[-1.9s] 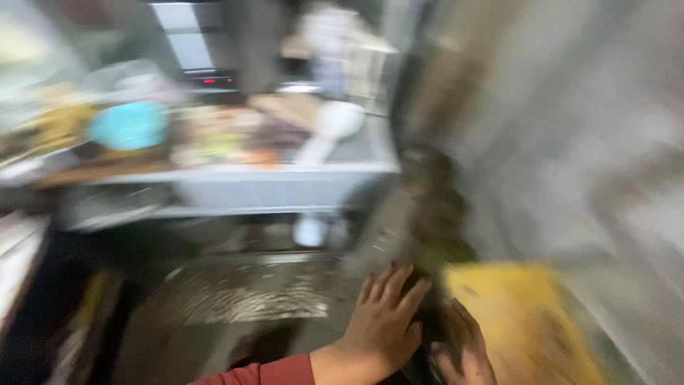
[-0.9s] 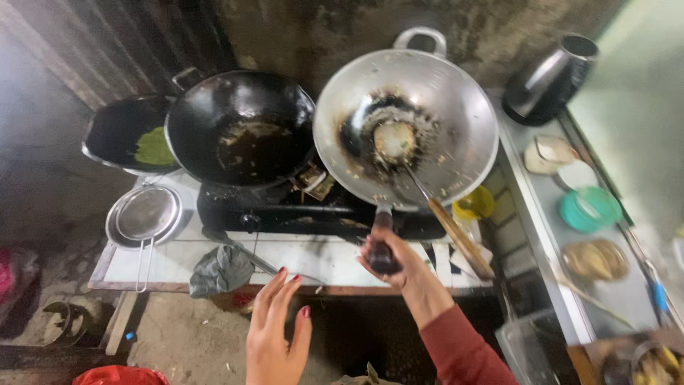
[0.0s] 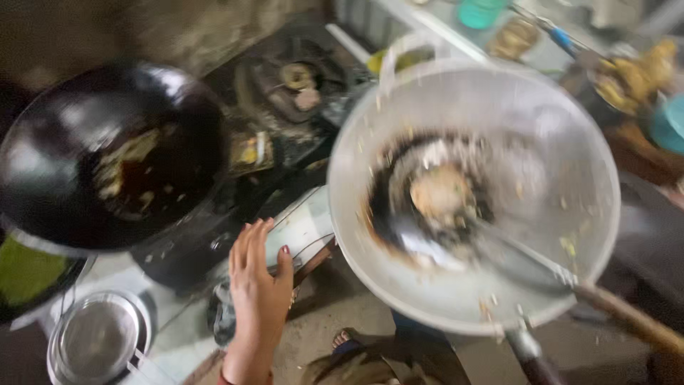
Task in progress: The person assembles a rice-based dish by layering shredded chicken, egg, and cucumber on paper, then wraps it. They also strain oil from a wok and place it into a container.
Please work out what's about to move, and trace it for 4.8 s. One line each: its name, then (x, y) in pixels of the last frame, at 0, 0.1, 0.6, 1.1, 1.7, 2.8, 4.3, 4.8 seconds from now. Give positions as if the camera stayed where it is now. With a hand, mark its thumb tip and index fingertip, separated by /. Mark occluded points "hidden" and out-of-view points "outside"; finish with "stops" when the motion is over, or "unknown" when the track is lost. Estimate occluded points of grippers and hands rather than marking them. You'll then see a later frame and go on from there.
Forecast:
silver wok: (472, 196) (493, 252) (423, 273) (380, 232) hidden hidden hidden hidden
wooden-handled metal spatula: (566, 280) (579, 340) (475, 327) (408, 211) hidden hidden hidden hidden
black two-handled wok with oil: (113, 156) (113, 156) (113, 156) (113, 156) (113, 156) (113, 156) (160, 149) (278, 73)
grey cloth: (222, 315) (222, 315) (222, 315) (222, 315) (222, 315) (233, 294) (294, 163) (401, 114)
left hand: (279, 251)/(265, 223) (304, 251)/(292, 224) (406, 322)/(412, 292) (386, 289)/(388, 266) (398, 262)/(391, 237) (234, 312)/(216, 312) (226, 313)/(218, 300) (290, 255)/(279, 242)
right hand: (496, 341)/(492, 344) (488, 371)/(484, 376) outside (378, 267)/(379, 261) (362, 223)/(356, 231) (373, 245)/(363, 244) (304, 155)/(296, 154) (409, 104)/(396, 101)

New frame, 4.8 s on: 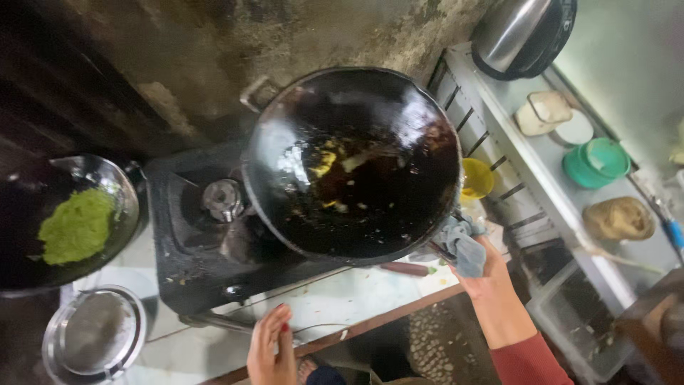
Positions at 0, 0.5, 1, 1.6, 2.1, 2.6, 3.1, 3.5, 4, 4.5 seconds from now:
black two-handled wok with oil: (353, 166) (382, 143) (383, 140) (400, 147) stops
grey cloth: (462, 244) (466, 217) (464, 224) (520, 232) (339, 293) (342, 303) stops
brown-handled knife: (390, 266) (390, 266) (390, 266) (390, 266) (390, 266) (395, 275) (429, 286) (426, 282) (436, 284) (446, 262)
left hand: (286, 330)/(281, 311) (380, 258)/(380, 249) (375, 242)/(378, 239) (338, 300)/(345, 292) (281, 361)/(287, 351) outside (358, 351)/(361, 335) (345, 359)/(348, 341) stops
right hand: (475, 229)/(462, 220) (477, 207)/(464, 201) (480, 215)/(465, 211) (561, 239)/(544, 224) (338, 296)/(355, 264) (410, 283)/(407, 266) (432, 308)/(432, 288) (429, 303)/(429, 283) (440, 300)/(438, 274) (482, 271)/(459, 246)

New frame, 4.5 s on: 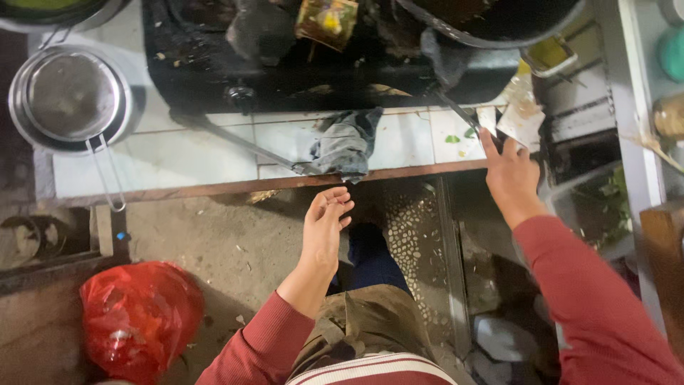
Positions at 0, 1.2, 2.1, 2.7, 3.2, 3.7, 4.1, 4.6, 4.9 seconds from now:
brown-handled knife: (476, 128) (432, 150) stops
wire mesh strainer: (73, 96) (73, 96) outside outside outside outside outside outside outside
steel oil bowl: (71, 103) (71, 103) (71, 103) (71, 103) (106, 136) outside outside outside outside
left hand: (339, 202)/(344, 192) (180, 185)/(197, 184) (303, 129)/(308, 113) (115, 153)/(106, 151) (131, 180)/(113, 177) (258, 84)/(210, 56) outside outside outside
right hand: (498, 161)/(484, 130) (334, 196)/(328, 189) (566, 22)/outside (514, 51)/(509, 53) (558, 67)/(587, 44) (495, 64)/(487, 54) (532, 55)/(523, 40) (548, 49)/(537, 32) (544, 21)/outside

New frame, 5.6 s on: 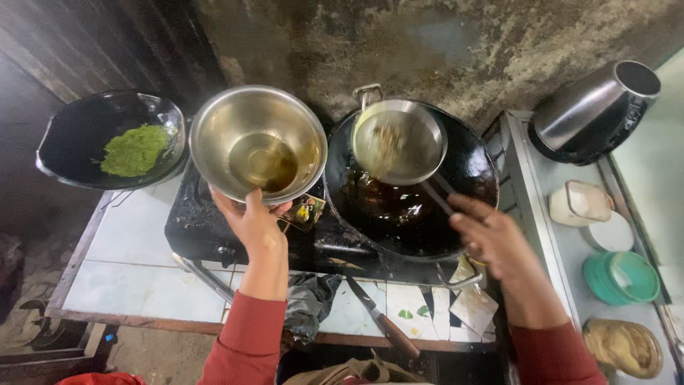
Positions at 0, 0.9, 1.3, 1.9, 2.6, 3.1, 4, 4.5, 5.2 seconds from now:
wire mesh strainer: (399, 141) (405, 151) (205, 231) (100, 266) stops
steel oil bowl: (259, 144) (293, 180) (149, 249) (86, 277) hidden hidden hidden hidden hidden
small steel bowl of chicken: hidden hidden hidden hidden outside outside outside outside (669, 269)
left hand: (255, 188)/(211, 175) (289, 210)/(264, 191) (182, 290)/(161, 282) (130, 299)/(109, 292) outside outside outside outside (608, 362)/(630, 335)
right hand: (455, 221)/(455, 209) (451, 244)/(453, 221) (273, 278)/(274, 252) (275, 338)/(292, 311) outside outside outside outside (668, 291)/(674, 286)

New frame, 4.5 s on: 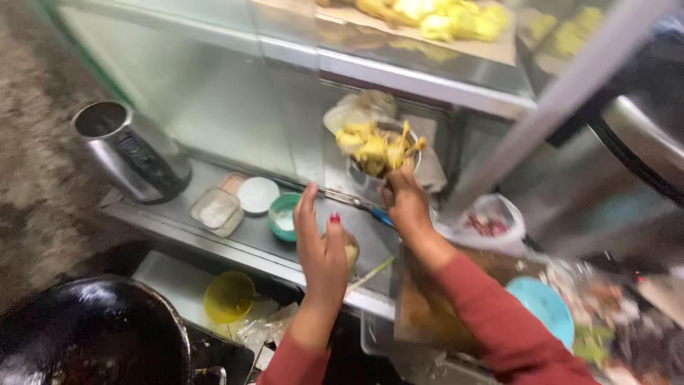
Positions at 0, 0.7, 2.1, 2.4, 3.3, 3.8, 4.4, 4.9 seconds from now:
small steel bowl of chicken: (379, 153) (278, 141) hidden hidden (290, 135) stops
light blue plastic bowl: (540, 310) hidden outside outside hidden hidden hidden hidden
left hand: (333, 220)/(315, 186) (297, 246)/(280, 222) outside outside (403, 308)/(401, 300) outside outside outside
right hand: (382, 188)/(388, 182) (297, 150)/(298, 143) outside outside (572, 301)/(577, 282) outside outside outside

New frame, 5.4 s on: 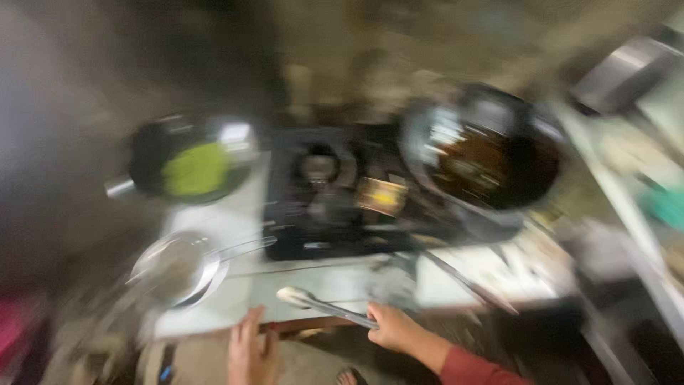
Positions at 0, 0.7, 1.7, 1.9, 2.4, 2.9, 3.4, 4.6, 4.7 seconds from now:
metal tongs: (331, 309) outside outside outside outside hidden outside (484, 320) (463, 318)
left hand: (275, 330)/(263, 308) outside outside outside outside outside outside (464, 319)/(463, 304) (443, 320)/(441, 305)
right hand: (373, 327)/(373, 315) outside outside outside outside outside outside (500, 360)/(485, 332) (481, 353)/(466, 326)

